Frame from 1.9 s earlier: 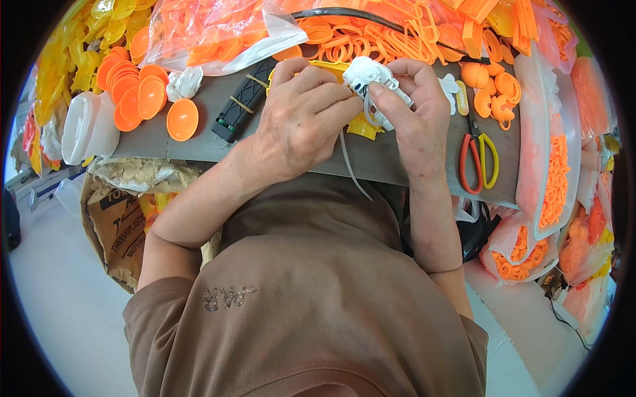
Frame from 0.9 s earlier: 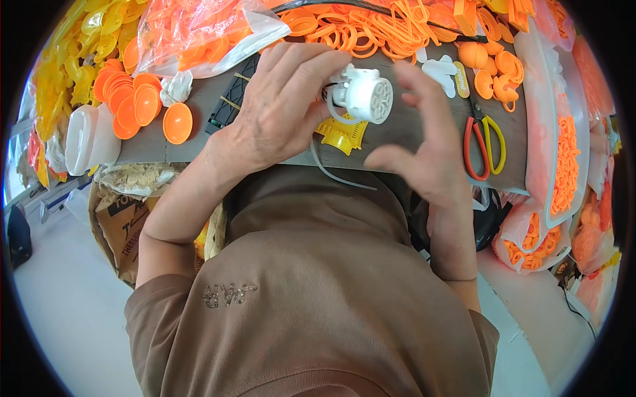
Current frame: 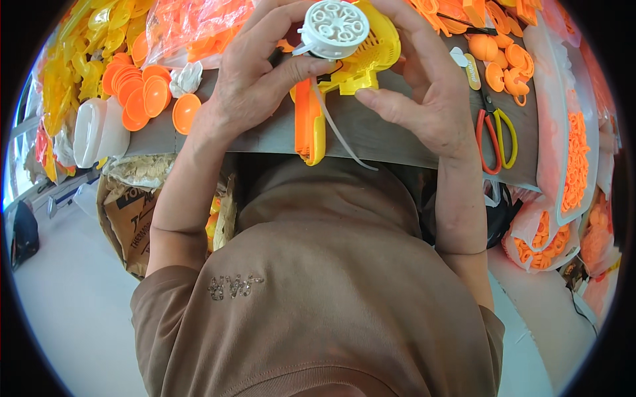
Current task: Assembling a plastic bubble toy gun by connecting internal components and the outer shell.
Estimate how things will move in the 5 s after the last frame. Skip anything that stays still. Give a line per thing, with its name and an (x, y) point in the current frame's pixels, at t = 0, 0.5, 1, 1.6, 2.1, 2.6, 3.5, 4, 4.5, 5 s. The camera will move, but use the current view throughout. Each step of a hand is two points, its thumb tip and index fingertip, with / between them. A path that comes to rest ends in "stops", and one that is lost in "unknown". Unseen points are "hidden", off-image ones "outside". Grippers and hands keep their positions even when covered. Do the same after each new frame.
white bubble motor mechanism: (334, 30) (336, 27) (335, 27) (414, 97) (408, 59) stops
yellow and orange toy gun shell: (333, 77) (314, 77) (306, 81) (345, 124) (356, 78) (354, 77) (354, 72) stops
thin translucent tube: (334, 127) (328, 123) (319, 133) (355, 170) (361, 116) (392, 135) (383, 149) stops
red and yellow handled scissors: (492, 123) (492, 123) (492, 123) (492, 123) (492, 123) (492, 123) (491, 119) (508, 189) (417, 233) (414, 229)
left hand: (319, 61)/(318, 16) (325, 59)/(325, 6) (326, 64)/(318, 1) (386, 100)/(414, 75) (354, 87)/(368, 50) (350, 101)/(361, 65) (389, 190)/(398, 185) (386, 196)/(397, 184) stops
right hand: (371, 115)/(417, 9) (347, 73)/outside (354, 96)/outside (403, 135)/(425, 63) (388, 179)/(400, 155) (384, 206)/(382, 196) (501, 146)/(509, 120) (483, 202)/(511, 170) (411, 260)/(408, 213) (396, 251)/(404, 213)

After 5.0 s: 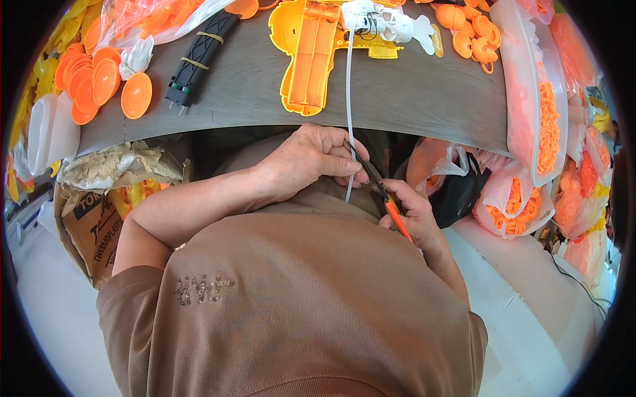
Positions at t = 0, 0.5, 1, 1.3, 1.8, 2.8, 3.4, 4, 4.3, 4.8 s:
thin translucent tube: (350, 115) (328, 111) (319, 87) (319, 87) (343, 69) (382, 87) (363, 84) (369, 87) (367, 93) (356, 115)
red and yellow handled scissors: (389, 202) (471, 132) (462, 90) (471, 98) stops
clear round plastic cap: hidden hidden hidden hidden hidden hidden (425, 75) (411, 83) (405, 90) (387, 109)
left hand: (357, 163)/(366, 156) (308, 186)/(313, 174) (36, 131)/(32, 128) (208, 83)/(221, 58) (369, 137)/(394, 107) (394, 90)/(401, 82) (396, 81)/(394, 77) (381, 86)/(390, 79) (381, 89)/(391, 81) (377, 119)/(403, 91)
right hand: (373, 228)/(377, 187) (467, 139)/(474, 116) (446, 117)/(452, 92) (315, 153)/(295, 138) (383, 138)/(405, 119) (547, 79)/(543, 77) (444, 94)/(420, 45) (403, 104)/(421, 58) (390, 117)/(419, 67) (389, 117)/(393, 102)

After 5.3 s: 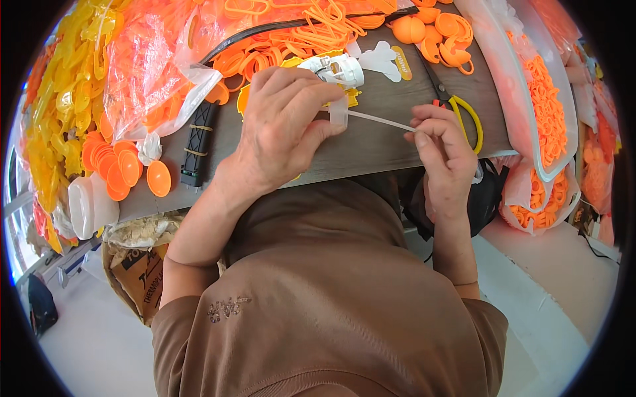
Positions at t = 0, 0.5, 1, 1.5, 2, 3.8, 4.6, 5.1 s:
yellow and orange toy gun shell: (283, 107) (283, 107) (283, 107) (301, 133) (303, 135) (289, 120) stops
thin translucent tube: (376, 119) (377, 132) (365, 132) (363, 140) stops
left hand: (333, 128)/(338, 99) (336, 131)/(342, 94) (331, 116)/(346, 94) (334, 115)/(351, 100) (336, 114)/(352, 100) (294, 148)/(271, 94) (302, 146)/(278, 91) (294, 145)/(276, 92)
right hand: (418, 137)/(414, 134) (355, 107)/(348, 108) (370, 116)/(363, 95) (369, 128)/(353, 107) (370, 132)/(352, 106) (537, 80)/(539, 86) (524, 82)/(522, 80) (526, 89)/(521, 82)

